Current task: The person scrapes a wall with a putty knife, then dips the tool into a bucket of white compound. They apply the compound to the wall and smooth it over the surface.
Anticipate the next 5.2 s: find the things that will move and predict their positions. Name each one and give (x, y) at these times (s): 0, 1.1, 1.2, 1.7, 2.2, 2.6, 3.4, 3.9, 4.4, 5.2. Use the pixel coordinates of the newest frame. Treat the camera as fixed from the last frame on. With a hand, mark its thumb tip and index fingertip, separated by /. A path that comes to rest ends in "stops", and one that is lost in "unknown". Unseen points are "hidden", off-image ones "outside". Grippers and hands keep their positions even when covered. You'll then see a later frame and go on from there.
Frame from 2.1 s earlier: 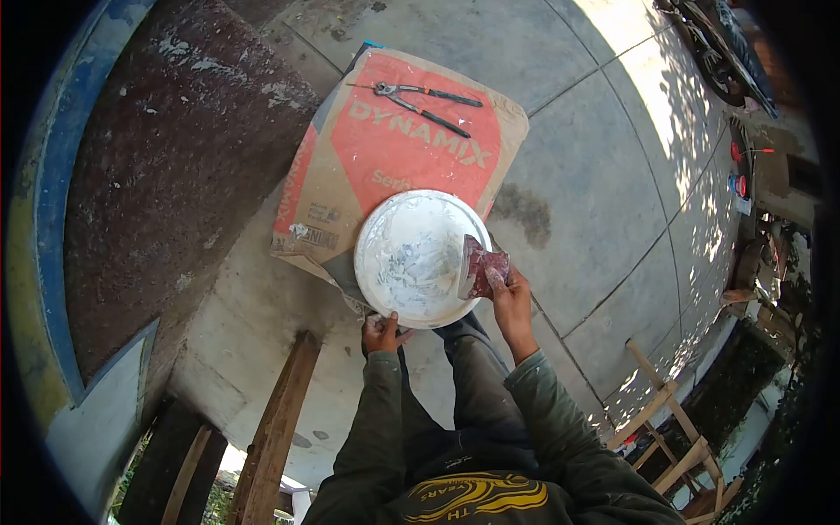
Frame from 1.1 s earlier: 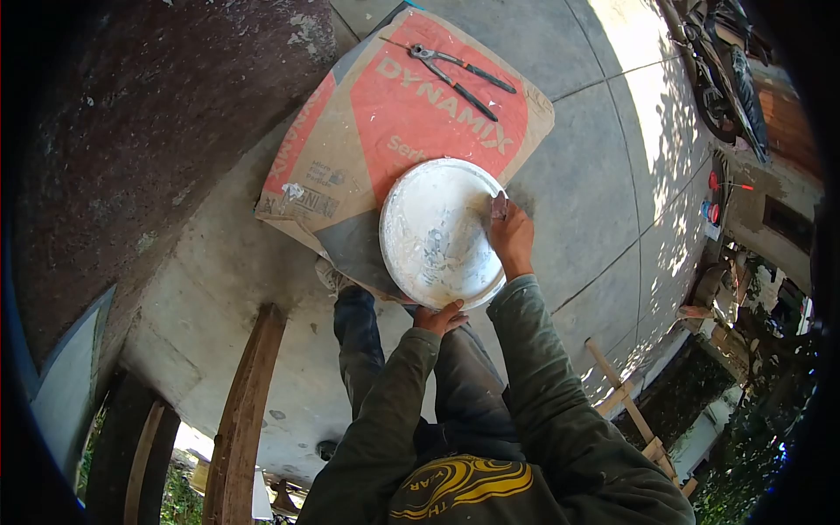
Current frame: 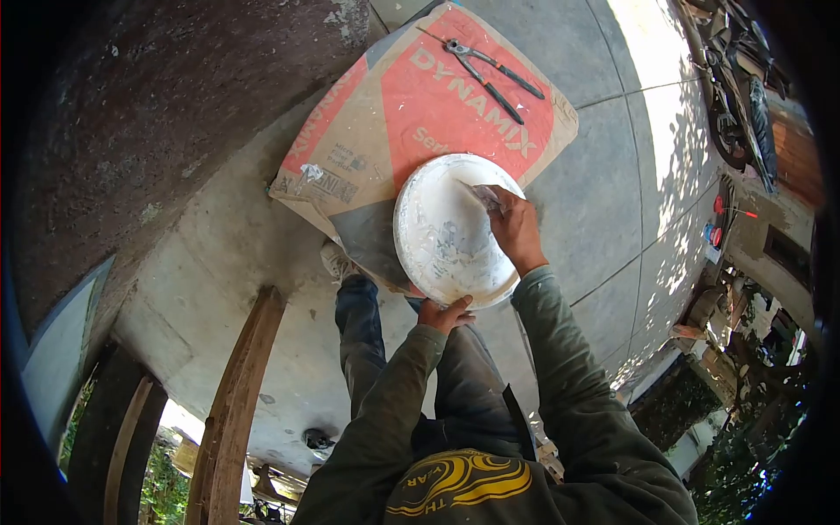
red plastic putty scraper: (484, 197) (451, 209) (442, 223) (492, 233) (522, 274) hidden hidden hidden hidden hidden
round white bucket lid: (459, 231) (450, 237) (449, 235) (432, 212) (449, 315) hidden hidden hidden hidden hidden
left hand: (468, 299)/(459, 284) (434, 298)/(429, 287) (432, 298)/(427, 286) (387, 254)/(369, 243) (141, 300)/(150, 292) unknown
right hand: (488, 210)/(480, 188) (462, 220)/(448, 204) (460, 232)/(445, 218) (500, 234)/(487, 222) (559, 271)/(536, 245) unknown

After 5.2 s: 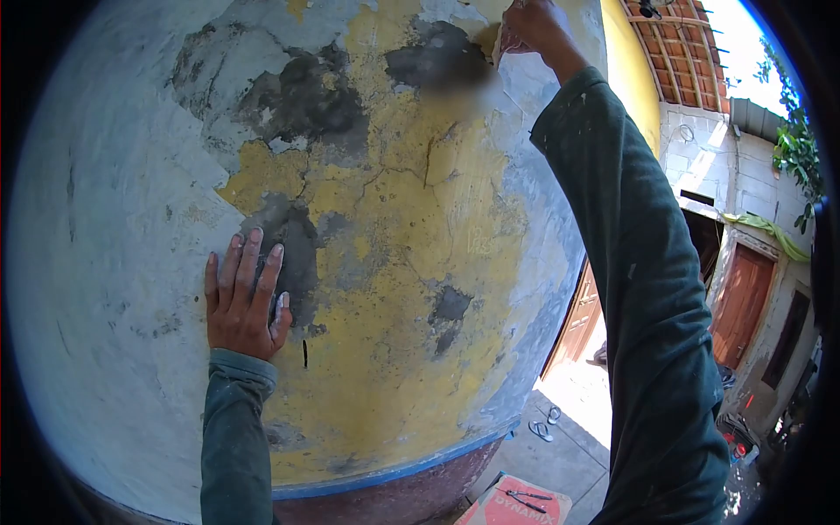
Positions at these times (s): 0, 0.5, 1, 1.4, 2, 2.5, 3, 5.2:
red plastic putty scraper: (504, 39) hidden hidden hidden outside (391, 2) outside hidden

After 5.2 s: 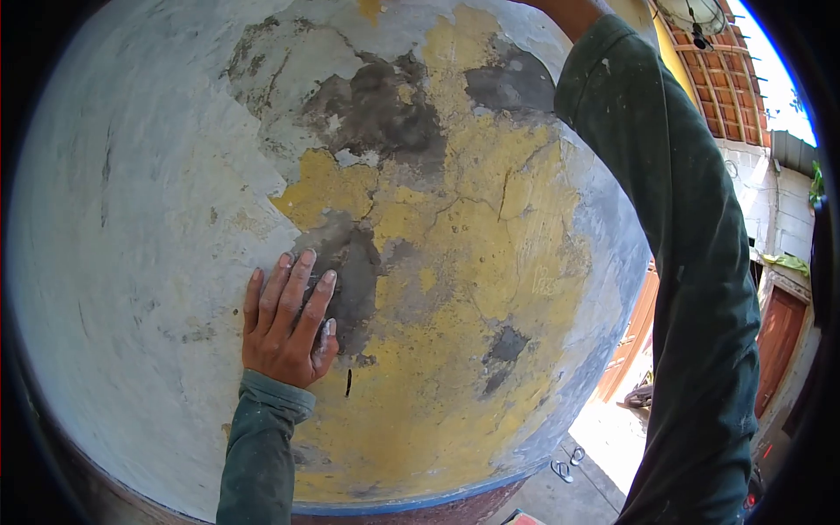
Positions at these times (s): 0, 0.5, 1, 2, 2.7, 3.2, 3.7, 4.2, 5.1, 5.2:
red plastic putty scraper: hidden (527, 56) (585, 139) (536, 70) (600, 124) (499, 72) (535, 30) (556, 93) (479, 65) (467, 83)

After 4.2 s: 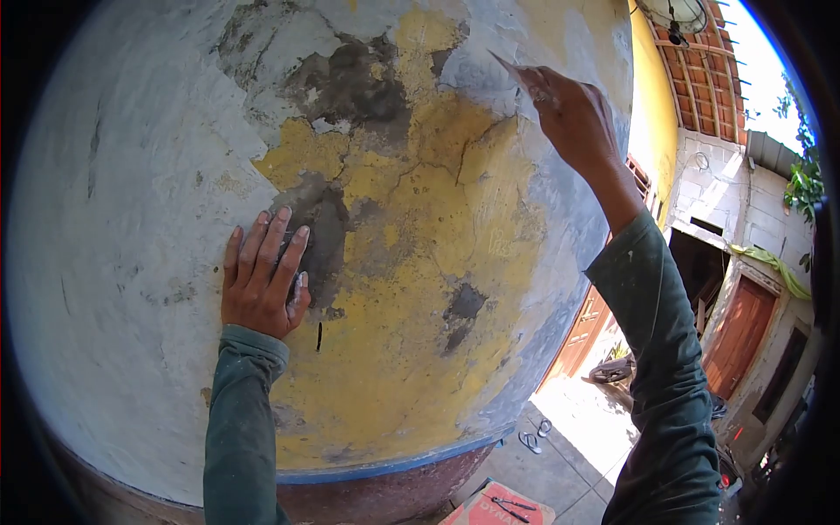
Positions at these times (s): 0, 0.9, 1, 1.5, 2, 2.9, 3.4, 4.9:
red plastic putty scraper: (514, 74) (445, 48) (434, 62) (461, 18) (475, 107) (468, 8) (451, 69) (508, 85)
right hand: (536, 92)/(528, 76) (464, 54)/(456, 43) (468, 77)/(455, 60) (498, 42)/(481, 27) (508, 115)/(483, 100) (484, 12)/outside (489, 79)/(461, 65) (540, 96)/(519, 86)

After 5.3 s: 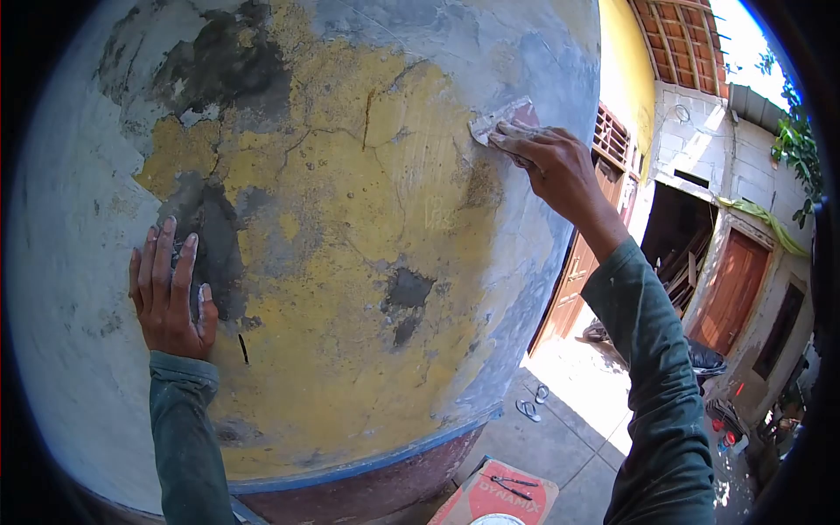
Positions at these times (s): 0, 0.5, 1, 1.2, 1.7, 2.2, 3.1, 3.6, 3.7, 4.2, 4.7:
red plastic putty scraper: (504, 123) (601, 106) (501, 11) (523, 50) (560, 142) (572, 49) (316, 48) outside (226, 89) (299, 117) (242, 45)
right hand: (530, 152)/(509, 139) (614, 98)/(610, 93) outside outside (578, 165)/(568, 149) (584, 66)/(581, 53) (359, 66)/(347, 59) (345, 3)/outside (279, 73)/(258, 69) (315, 156)/(298, 141) (266, 75)/(270, 72)

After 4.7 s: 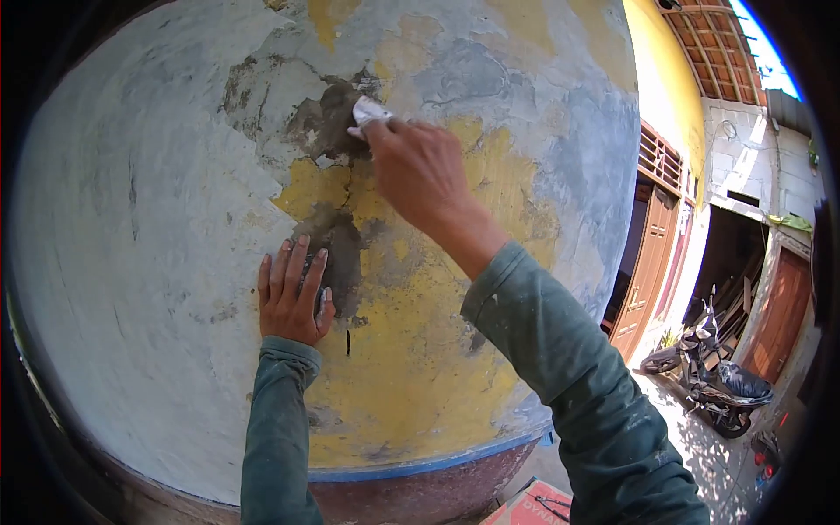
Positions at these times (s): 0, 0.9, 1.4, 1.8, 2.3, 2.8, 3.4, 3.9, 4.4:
red plastic putty scraper: (370, 115) (511, 109) (489, 155) (527, 193) (498, 186) (487, 204) (495, 189) (500, 283) outside
right hand: (392, 141)/(392, 138) (539, 130)/(528, 122) (500, 186)/(492, 171) (532, 186)/(524, 186) (508, 179)/(503, 175) (501, 196)/(500, 189) (513, 172)/(512, 173) (511, 277)/(506, 281) outside

